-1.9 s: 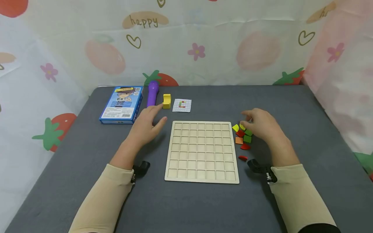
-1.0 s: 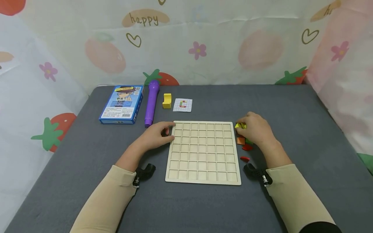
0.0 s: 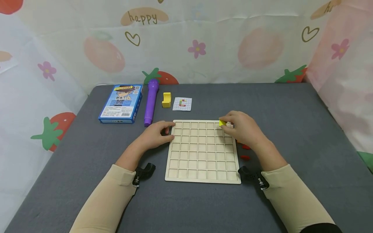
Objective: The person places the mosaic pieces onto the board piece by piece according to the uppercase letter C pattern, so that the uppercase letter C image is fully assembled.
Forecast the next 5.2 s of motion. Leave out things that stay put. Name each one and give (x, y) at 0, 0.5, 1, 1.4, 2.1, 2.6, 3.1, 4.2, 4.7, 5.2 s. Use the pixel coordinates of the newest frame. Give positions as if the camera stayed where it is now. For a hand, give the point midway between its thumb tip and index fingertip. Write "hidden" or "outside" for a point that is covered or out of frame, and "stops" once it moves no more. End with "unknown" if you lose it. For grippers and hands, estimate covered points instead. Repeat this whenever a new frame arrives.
yellow quarter-circle tile: (222, 123) (215, 131) (209, 133) stops
red square tile: (243, 133) (243, 133) (243, 133) (243, 133) (243, 133) (243, 133) (242, 132) (230, 109) (206, 118) (202, 134)
right hand: (216, 123) (210, 131) (205, 133) (206, 133) (219, 120) (236, 126) (237, 129) (224, 111) (203, 120) (197, 134)

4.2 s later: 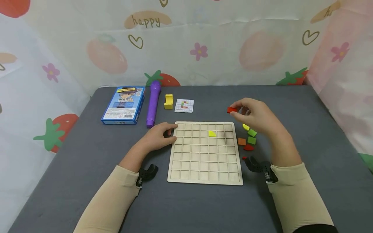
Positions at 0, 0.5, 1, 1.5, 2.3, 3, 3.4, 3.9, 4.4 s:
red square tile: (232, 110) (209, 120) (204, 136) stops
yellow quarter-circle tile: (246, 127) (246, 127) (246, 127) (246, 127) (246, 127) (246, 127) (246, 127) (241, 127) (238, 119)
right hand: (226, 113) (205, 122) (199, 136) (200, 133) (210, 119) (239, 117) (242, 122) (236, 125) (235, 119)

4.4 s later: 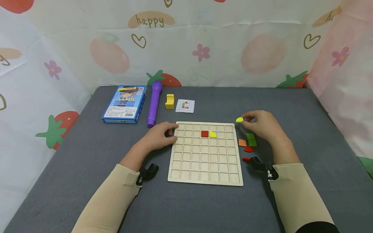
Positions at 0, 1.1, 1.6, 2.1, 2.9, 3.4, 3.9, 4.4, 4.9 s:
yellow quarter-circle tile: (240, 120) (197, 132) stops
green square tile: (250, 136) (250, 136) (250, 136) (250, 136) (250, 136) (250, 136) (250, 136) (250, 133) (249, 126)
right hand: (236, 121) (197, 133) (195, 134) (195, 134) (210, 122) (228, 117) (243, 128) (245, 132) (244, 126)

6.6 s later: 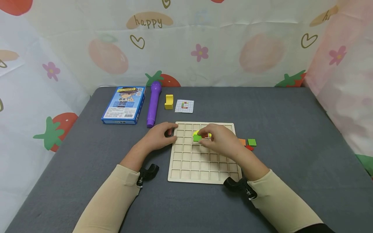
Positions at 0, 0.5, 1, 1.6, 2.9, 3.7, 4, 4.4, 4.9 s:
green square tile: (252, 142) (252, 142) (252, 142) hidden (252, 141) (248, 128) (239, 126) (227, 126) (207, 137)
right hand: (196, 138) (193, 142) (194, 141) (208, 129) (245, 140) (242, 128) (235, 126) (223, 128) (205, 137)

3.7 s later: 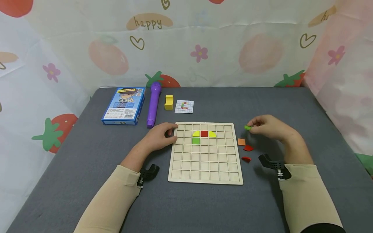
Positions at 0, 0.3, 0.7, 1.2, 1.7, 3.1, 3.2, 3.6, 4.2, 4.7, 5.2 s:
green square tile: (248, 127) (239, 125) (227, 126) (207, 137) (196, 150) stops
red quarter-circle tile: (248, 148) (248, 148) (248, 148) (248, 148) (248, 148) (248, 148) (248, 148) (248, 148) (245, 143) (245, 139) (249, 132)
right hand: (242, 128) (235, 126) (223, 128) (205, 137) (195, 149) (217, 126) (221, 125) (237, 133) (240, 139) (238, 140) (241, 134)

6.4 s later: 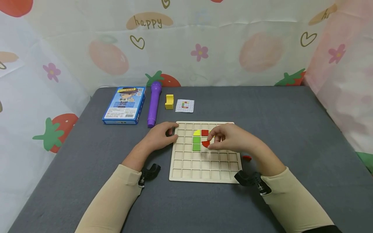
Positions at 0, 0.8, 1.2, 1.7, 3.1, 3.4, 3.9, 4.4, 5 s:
red quarter-circle tile: (206, 144) (196, 155) stops
orange square tile: (241, 137) (241, 137) (241, 137) (241, 137) (240, 134) (238, 130) (223, 132) (208, 149) (203, 156)
right hand: (205, 144) (195, 155) (195, 155) (197, 151) (233, 134) (231, 131) (218, 134) (206, 148) (202, 156)

